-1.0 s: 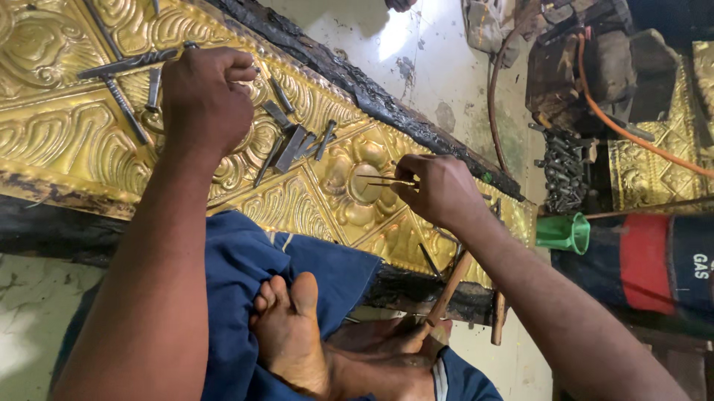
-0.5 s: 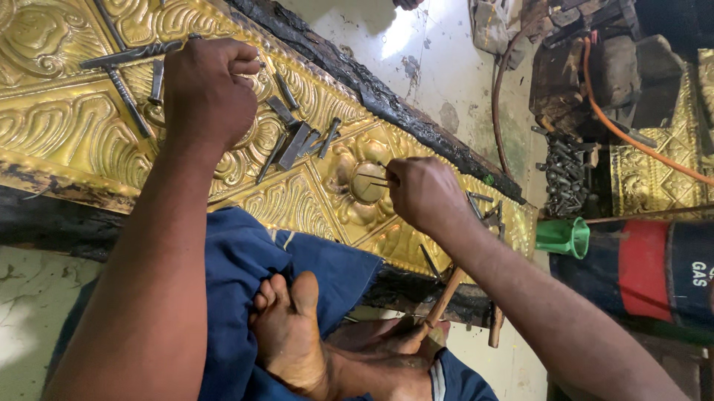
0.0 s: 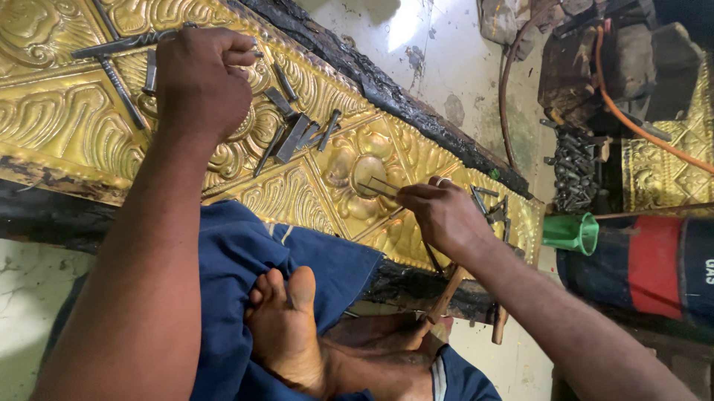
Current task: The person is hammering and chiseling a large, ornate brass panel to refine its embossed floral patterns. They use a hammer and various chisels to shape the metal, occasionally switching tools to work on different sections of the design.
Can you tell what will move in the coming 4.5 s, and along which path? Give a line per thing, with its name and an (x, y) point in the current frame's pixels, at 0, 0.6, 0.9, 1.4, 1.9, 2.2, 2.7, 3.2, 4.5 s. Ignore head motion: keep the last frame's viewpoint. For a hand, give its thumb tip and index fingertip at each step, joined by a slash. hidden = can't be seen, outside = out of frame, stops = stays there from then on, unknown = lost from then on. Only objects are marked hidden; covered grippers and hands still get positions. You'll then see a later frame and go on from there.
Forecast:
metal divider compass: (387, 190) (406, 190) (399, 177) (432, 250) (429, 240) (426, 236) (428, 253) stops
round steel punch: hidden hidden hidden hidden hidden hidden hidden (351, 163) (332, 136)
left hand: (231, 66)/(248, 41) (216, 61)/(241, 39) (217, 58)/(236, 37) (310, 137)/(334, 120) (254, 129)/(258, 120) (275, 143)/(286, 121) (276, 135)/(284, 126) (346, 183)/(368, 170) (338, 156)/(333, 127)
right hand: (418, 203)/(398, 198) (442, 206)/(417, 197) (448, 189)/(424, 184) (451, 275)/(456, 255) (442, 267)/(446, 255) (434, 270)/(436, 258) (452, 301)/(467, 289) (443, 297)/(456, 285) (465, 304)/(487, 291)

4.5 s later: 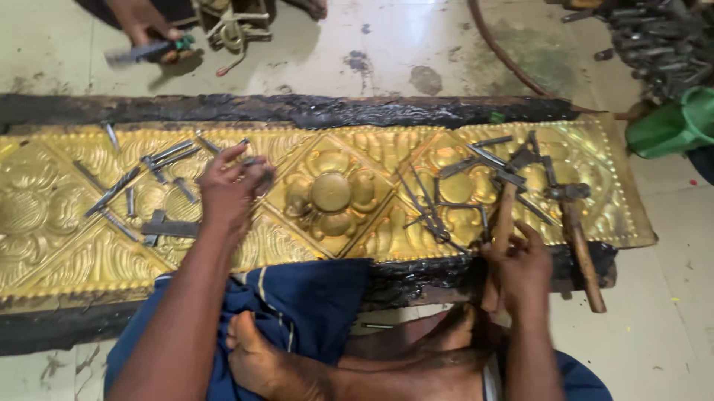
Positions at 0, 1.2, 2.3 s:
hammer with long light wooden handle: (502, 228) (387, 175) (362, 157)
round steel punch: (245, 159) (301, 155) (303, 156)
left hand: (259, 171)/(245, 151) (301, 160)/(302, 138) (304, 160)/(298, 133)
right hand: (486, 247)/(512, 222) (387, 228)/(390, 187) (369, 207)/(357, 171)

